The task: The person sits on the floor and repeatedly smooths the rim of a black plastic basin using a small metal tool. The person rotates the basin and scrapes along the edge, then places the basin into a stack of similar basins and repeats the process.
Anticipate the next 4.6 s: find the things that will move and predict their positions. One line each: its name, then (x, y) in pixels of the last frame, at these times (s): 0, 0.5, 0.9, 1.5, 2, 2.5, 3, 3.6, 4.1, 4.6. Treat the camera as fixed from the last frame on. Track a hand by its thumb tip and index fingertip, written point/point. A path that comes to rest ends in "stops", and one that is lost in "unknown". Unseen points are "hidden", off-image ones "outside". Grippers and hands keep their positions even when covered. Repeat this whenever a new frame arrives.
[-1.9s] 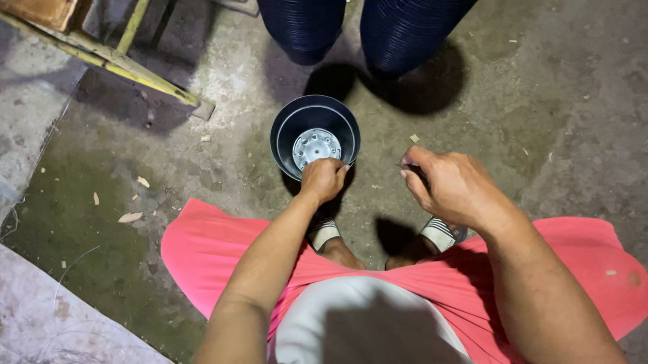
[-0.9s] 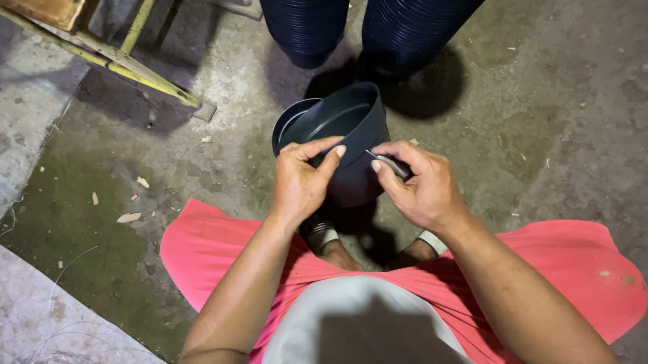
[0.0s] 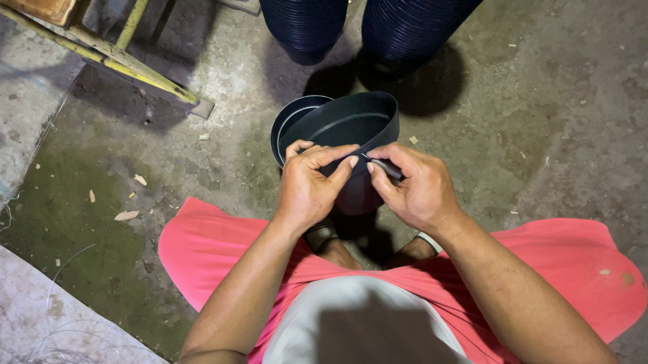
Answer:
small pointed metal tool with dark handle: (385, 167) (380, 169) (428, 151) (471, 110) (464, 120) (380, 176) (379, 178) (375, 178) (434, 148) (472, 113)
black plastic basin: (346, 148) (337, 136) (325, 118) (374, 133) (373, 131) (345, 153) (343, 153) (328, 139) (336, 126) (382, 146)
left hand: (357, 162)/(357, 149) (362, 171)/(363, 158) (339, 160)/(342, 148) (368, 211)/(374, 196) (351, 199)/(356, 189) (348, 168)/(347, 158) (349, 169)/(349, 160) (359, 180)/(362, 166) (346, 169)/(349, 158) (366, 221)/(374, 200)
right hand: (371, 168)/(374, 156) (367, 172)/(376, 158) (404, 151)/(405, 149) (441, 108)/(445, 118) (464, 97)/(452, 111) (367, 176)/(366, 162) (365, 178)/(364, 165) (364, 179)/(371, 166) (408, 146)/(408, 149) (436, 112)/(449, 123)

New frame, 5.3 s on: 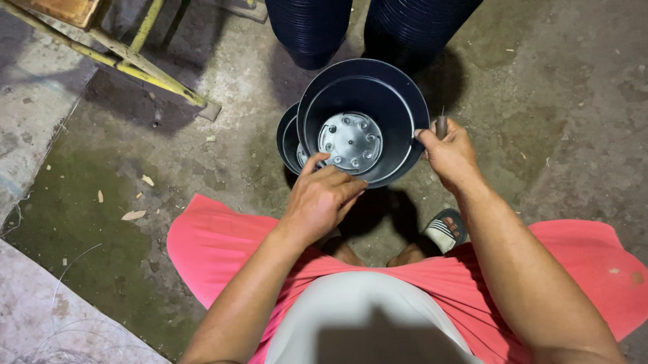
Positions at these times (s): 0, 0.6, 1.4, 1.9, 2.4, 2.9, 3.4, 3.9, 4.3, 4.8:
small pointed metal tool with dark handle: (441, 126) (433, 130) (378, 168) (378, 169) (380, 167) (403, 168) (423, 168) (421, 164) (425, 159) hidden
black plastic basin: (360, 126) (356, 127) (343, 140) (343, 142) (335, 132) (361, 119) outside outside hidden hidden
black plastic basin: (290, 142) (290, 142) (290, 142) (290, 142) (290, 142) (290, 142) (290, 142) (290, 142) (332, 137) (328, 141)
left hand: (359, 195)/(364, 184) (353, 195)/(359, 184) (352, 157)/(353, 149) (352, 160)/(355, 151) (363, 168)/(368, 153) (364, 172)/(377, 158) (465, 3)/outside outside (379, 157)/(366, 140) (365, 169)/(357, 165)
right hand: (411, 125)/(416, 125) (405, 127)/(407, 128) (365, 168)/(366, 154) (366, 168)/(367, 156) (368, 169)/(377, 160) (393, 174)/(395, 163) (423, 175)/(421, 166) (421, 173)/(423, 163) (425, 165)/(434, 156) (420, 158)/(429, 152)

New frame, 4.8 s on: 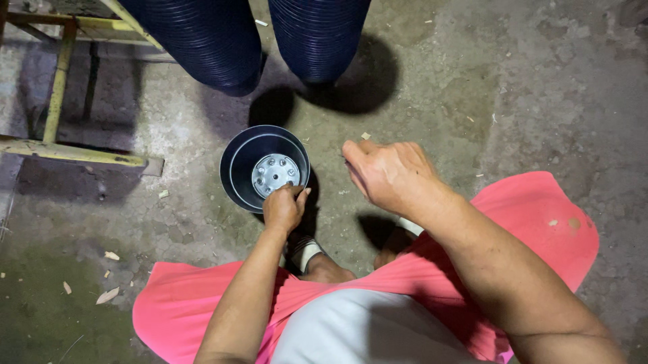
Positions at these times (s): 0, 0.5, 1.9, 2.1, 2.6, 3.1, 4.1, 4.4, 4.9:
small pointed metal tool with dark handle: hidden hidden (323, 175) (319, 172) (316, 174) (315, 175) (370, 120) (362, 126) (400, 91)
black plastic basin: (265, 170) (265, 168) (277, 151) (278, 155) (276, 163) (272, 163) (232, 140) (263, 138) (304, 143)
left hand: (314, 183)/(307, 181) (309, 181)/(305, 184) (272, 163)/(270, 152) (284, 168)/(281, 155) (292, 175)/(291, 164) (291, 176)/(290, 165) (274, 173)/(273, 160) (322, 195)/(324, 170) (284, 224)/(294, 206)
right hand: (349, 167)/(356, 158) (340, 225)/(347, 210) (311, 181)/(310, 168) (306, 177)/(304, 163) (305, 179)/(302, 166) (304, 180)/(302, 166) (344, 129)/(351, 134) (338, 131)/(348, 134) (373, 93)/(380, 103)

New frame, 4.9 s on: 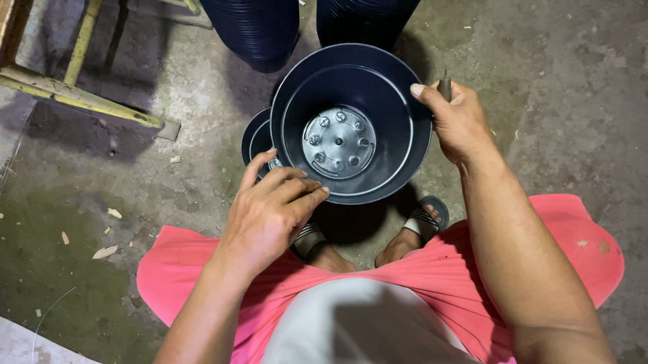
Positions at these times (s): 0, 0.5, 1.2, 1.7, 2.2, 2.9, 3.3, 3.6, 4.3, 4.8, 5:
small pointed metal tool with dark handle: (444, 90) (394, 121) (343, 171) (344, 174) (344, 173) (404, 125) (422, 100) (384, 123) (387, 120) (370, 125) (347, 154)
black plastic basin: (349, 126) (324, 144) (311, 146) (302, 144) (294, 140) (297, 126) (341, 135) (311, 119) (314, 117) (301, 135) (304, 140)
left hand: (312, 206)/(325, 190) (313, 166)/(313, 154) (315, 168)/(314, 157) (319, 174)/(321, 159) (329, 179)/(331, 160) (331, 181)/(335, 161) (340, 213)/(350, 187) (328, 192)/(334, 176) (314, 190)/(317, 177) (311, 167)/(310, 157) (309, 158)/(308, 148)
right hand: (416, 87)/(422, 99) (383, 119)/(378, 119) (331, 172)/(329, 160) (332, 177)/(333, 165) (333, 176)/(339, 164) (371, 130)/(379, 137) (389, 99)/(401, 108) (354, 125)/(364, 125) (359, 121)/(359, 114) (361, 118)/(360, 123) (338, 156)/(338, 142)

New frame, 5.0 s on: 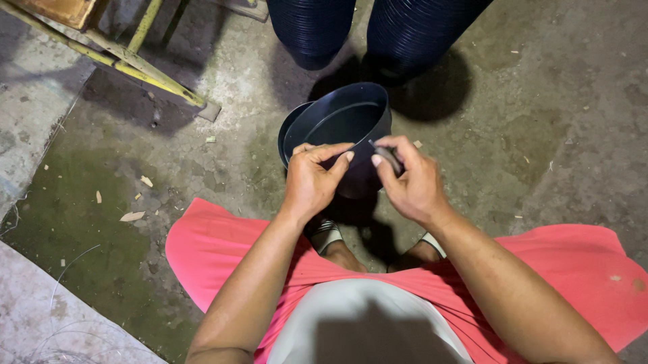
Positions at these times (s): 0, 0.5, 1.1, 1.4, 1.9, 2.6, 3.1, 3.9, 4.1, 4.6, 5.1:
small pointed metal tool with dark handle: (389, 158) (380, 166) (382, 167) (380, 168) (402, 175) (411, 171) (420, 174) (419, 180) (418, 180) (422, 155) (395, 168)
black plastic basin: (344, 140) (346, 145) (346, 143) (339, 134) (352, 138) outside outside hidden hidden hidden hidden
black plastic basin: (290, 125) (290, 125) (290, 125) (290, 125) (290, 125) (290, 125) (290, 125) (312, 145) (312, 148) (331, 146) (360, 160)
left hand: (350, 156)/(351, 146) (354, 158)/(355, 149) (358, 161)/(358, 151) (363, 166)/(367, 154) (355, 166)/(363, 153) outside (398, 123)/(386, 103) (360, 164)/(353, 168) (358, 166)/(352, 171) (331, 138)/(329, 126) (361, 165)/(360, 151)
right hand: (379, 158)/(381, 145) (367, 166)/(368, 153) (369, 168)/(368, 154) (369, 170)/(377, 160) (392, 178)/(393, 168) (409, 178)/(413, 169) (418, 180)/(425, 176) (405, 184)/(408, 175) (405, 183)/(407, 172) (405, 156)/(408, 145) (380, 168)/(381, 156)

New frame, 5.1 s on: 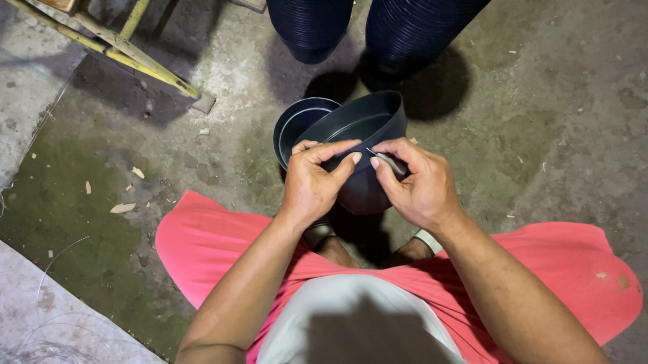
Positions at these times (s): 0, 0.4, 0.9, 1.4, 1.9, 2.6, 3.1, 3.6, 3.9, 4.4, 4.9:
small pointed metal tool with dark handle: (391, 163) (390, 165) (388, 168) (385, 167) (424, 135) (429, 132) (439, 123) (399, 145) (376, 168) stops
black plastic basin: (356, 150) (356, 153) (353, 153) (344, 139) (336, 102) (351, 111) (357, 115) (344, 142) (344, 145) (340, 142) (326, 125)
left hand: (357, 159)/(357, 145) (359, 163)/(358, 148) (360, 166)/(362, 153) (360, 170)/(364, 157) (367, 168)/(375, 151) (364, 187)/(374, 172) (349, 193)/(357, 180) (345, 155)/(344, 142) (349, 159)/(347, 146) (351, 159)/(351, 149) (360, 173)/(365, 155)
right hand: (376, 162)/(377, 150) (376, 165)/(378, 151) (375, 169)/(378, 157) (376, 170)/(380, 161) (408, 133)/(409, 136) (403, 134)/(407, 131) (411, 124)/(418, 125) (391, 145)/(393, 140) (364, 168)/(366, 152) (364, 166)/(365, 153) (365, 169)/(373, 160)

